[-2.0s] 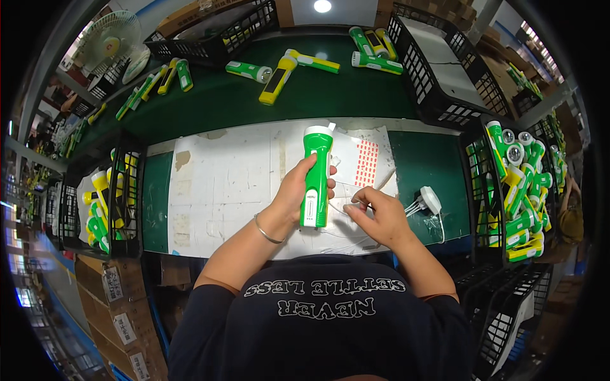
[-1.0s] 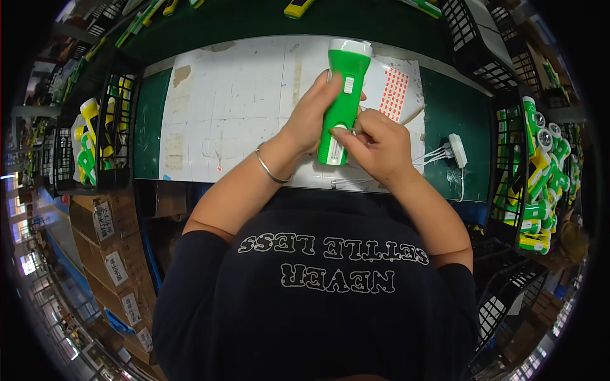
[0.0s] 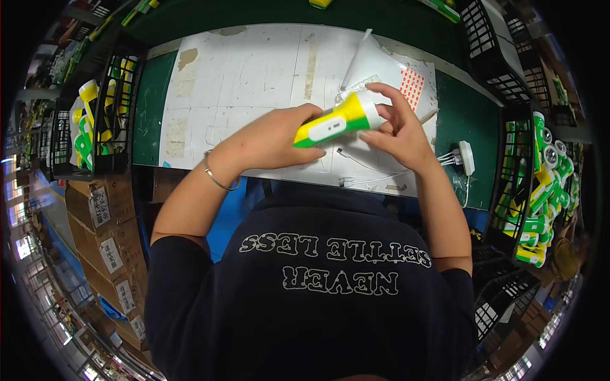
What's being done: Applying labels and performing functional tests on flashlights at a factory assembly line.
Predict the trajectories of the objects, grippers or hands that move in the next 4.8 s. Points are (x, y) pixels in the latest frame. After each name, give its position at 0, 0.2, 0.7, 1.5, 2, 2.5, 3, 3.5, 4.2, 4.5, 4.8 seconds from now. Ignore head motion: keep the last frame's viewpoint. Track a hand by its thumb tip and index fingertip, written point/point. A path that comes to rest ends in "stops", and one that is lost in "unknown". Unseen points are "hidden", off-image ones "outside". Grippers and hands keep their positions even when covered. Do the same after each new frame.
green and yellow flashlight: (338, 120) (341, 104) (361, 104) (362, 98) (308, 77) (349, 86) (318, 95) (376, 122) (559, 186) hidden hidden
white charging cable: (367, 152) (357, 121) (384, 113) (378, 111) (367, 133) (371, 137) (376, 142) stops
left hand: (309, 151)/(315, 115) (338, 142)/(332, 100) (350, 142)/(347, 99) (350, 129)/(345, 90) (298, 67)/(346, 77) (349, 89)/(358, 85) (303, 73)/(361, 80) (375, 149)/(369, 98) (350, 120)/(355, 86) (359, 113)/(362, 85) (329, 97)/(329, 70)
right hand: (365, 136)/(372, 94) (352, 122)/(361, 114) (386, 118)/(380, 117) (377, 111)/(374, 113) (378, 128)/(377, 124) (370, 155)/(374, 106) (388, 157)/(375, 119) (363, 154)/(376, 105) (545, 190)/(543, 211) (528, 92)/(536, 94) (409, 19)/(427, 11)

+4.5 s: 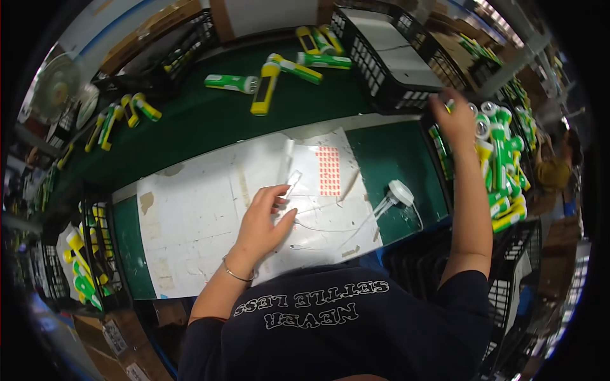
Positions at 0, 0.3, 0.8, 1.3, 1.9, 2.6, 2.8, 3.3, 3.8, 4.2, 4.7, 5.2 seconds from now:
green and yellow flashlight: (297, 70) (298, 71) (269, 153) (275, 205) (288, 211) (279, 218) (281, 222) (285, 230) (271, 214) (279, 215) (297, 208) (295, 204)
white charging cable: (324, 229) (324, 229) (324, 229) (316, 226) (310, 226) (302, 222) (318, 238) (318, 238) (298, 215) (315, 200) (317, 207) (317, 205)
left hand: (293, 214)/(287, 190) (265, 212)/(257, 190) (256, 144)/(278, 139) (261, 182)/(283, 183) (283, 189)/(295, 190) (281, 200)/(285, 189) (291, 212)/(284, 194) (258, 251)/(258, 228) (272, 251)/(272, 210) (276, 255)/(280, 205) (302, 244)/(286, 201) (288, 235)/(280, 198)
right hand: (432, 98)/(441, 91) (311, 91)/(323, 74) (301, 182)/(300, 177) (319, 229)/(312, 222) (313, 229)/(318, 227) (295, 230)/(320, 228) (315, 200)/(331, 204) (327, 228)/(316, 189) (297, 220)/(301, 203) (318, 203)/(314, 197) (323, 208)/(320, 209) (320, 205)/(318, 204)

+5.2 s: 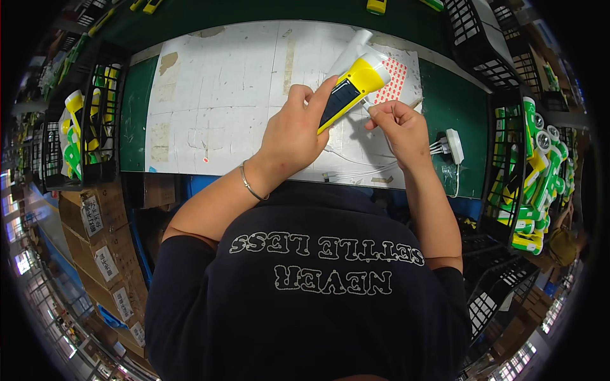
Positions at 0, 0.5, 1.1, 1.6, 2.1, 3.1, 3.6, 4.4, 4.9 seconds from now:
green and yellow flashlight: (350, 92) (345, 92) (350, 92) (320, 72) (313, 73) (562, 153) (563, 166) hidden hidden
green and yellow flashlight: outside outside outside outside outside outside outside (346, 31) (344, 89)
white charging cable: (370, 109) (366, 105) (368, 107) (365, 116) (353, 125) (380, 147) stops
left hand: (323, 129)/(331, 82) (323, 130)/(327, 83) (327, 130)/(331, 83) (312, 104)/(298, 59) (279, 75)/(344, 79) (334, 125)/(334, 77) (344, 124)/(355, 95) (322, 16)/(368, 25) (341, 64)/(361, 78)
right hand: (372, 110)/(370, 110) (369, 106)/(366, 106) (372, 106)/(370, 108) (369, 115)/(367, 118) (366, 124)/(366, 118) (538, 153)/(528, 164) (562, 152)/(569, 169) (379, 76)/(350, 91) (486, 356)/(474, 360)

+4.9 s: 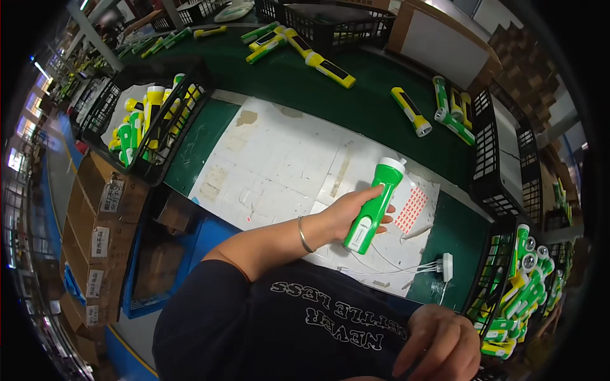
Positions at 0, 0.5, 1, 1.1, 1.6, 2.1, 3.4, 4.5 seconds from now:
green and yellow flashlight: (375, 205) (368, 210) (369, 212) (366, 217) (361, 215) (364, 228) (371, 217) (374, 212)
white charging cable: (386, 259) (380, 251) (371, 237) (361, 253) (373, 231) (379, 251) (378, 229) (379, 222)
left hand: (379, 186)/(389, 199) (376, 191)/(382, 206) (367, 195)/(380, 204) (363, 194)/(377, 206) (371, 207)/(374, 199) (334, 236)/(346, 216) (351, 246)/(363, 209) (356, 234)/(362, 199)
right hand: outside (391, 246)/(380, 250) (365, 246)/(372, 244) (356, 263)/(363, 261) (362, 232)/(378, 242) (385, 250)/(398, 216) (382, 233)/(378, 231) (380, 226)/(377, 226)

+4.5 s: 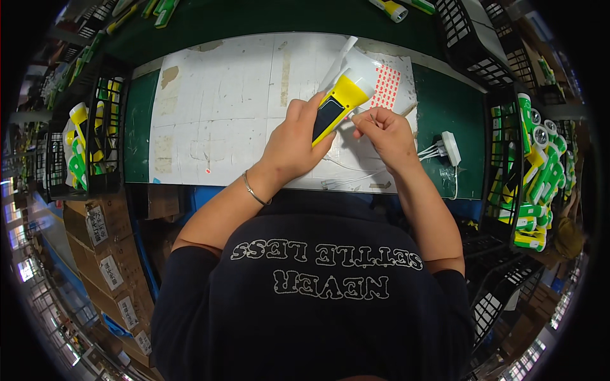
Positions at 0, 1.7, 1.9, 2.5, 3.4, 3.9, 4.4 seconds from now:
green and yellow flashlight: (340, 107) (559, 159) (557, 196) hidden hidden hidden hidden
green and yellow flashlight: (389, 8) (389, 8) (389, 8) (391, 5) (333, 122) (324, 135) (318, 127)
white charging cable: (354, 117) (375, 156) (375, 156) (375, 156) (378, 117) (369, 140) (339, 166)
left hand: (329, 139)/(321, 96) (366, 170)/(374, 151) (371, 166)/(379, 149) (342, 153)/(349, 135) (337, 96)/(352, 107) (325, 103)/(343, 124) (301, 97)/(328, 104)
right hand: (354, 120)/(352, 122) (533, 179)/(532, 181) (551, 195)/(545, 209) (413, 34)/(425, 17) (397, 121)/(386, 125) (371, 155)/(369, 155) (331, 198)/(344, 194)

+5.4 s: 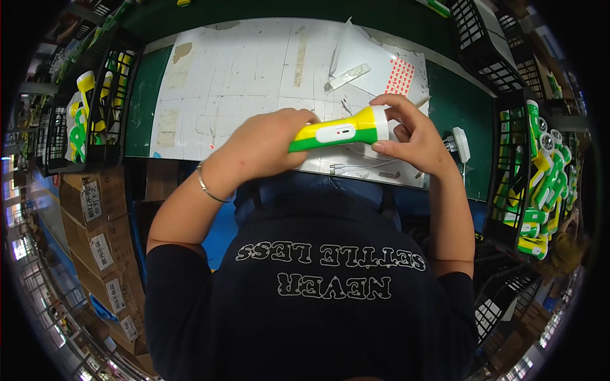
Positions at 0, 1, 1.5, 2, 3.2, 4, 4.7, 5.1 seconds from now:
green and yellow flashlight: (338, 130) (326, 111) (351, 102) (308, 85) (357, 100) (563, 201) (556, 212) hidden
white charging cable: (367, 156) (355, 103) (367, 112) (367, 126) (439, 144) stops
left hand: (304, 151)/(312, 126) (327, 138)/(324, 100) (335, 134)/(335, 88) (303, 88)/(310, 77) (362, 145)/(353, 97) (345, 114)/(344, 80) (342, 98)/(343, 75) (335, 93)/(337, 71)
right hand: (374, 151)/(373, 108) (359, 108)/(356, 105) (366, 116)/(364, 117) (366, 128)/(366, 129) (353, 149)/(363, 116) (551, 201)/(553, 220) (546, 212)/(546, 228) (444, 27)/(454, 26)

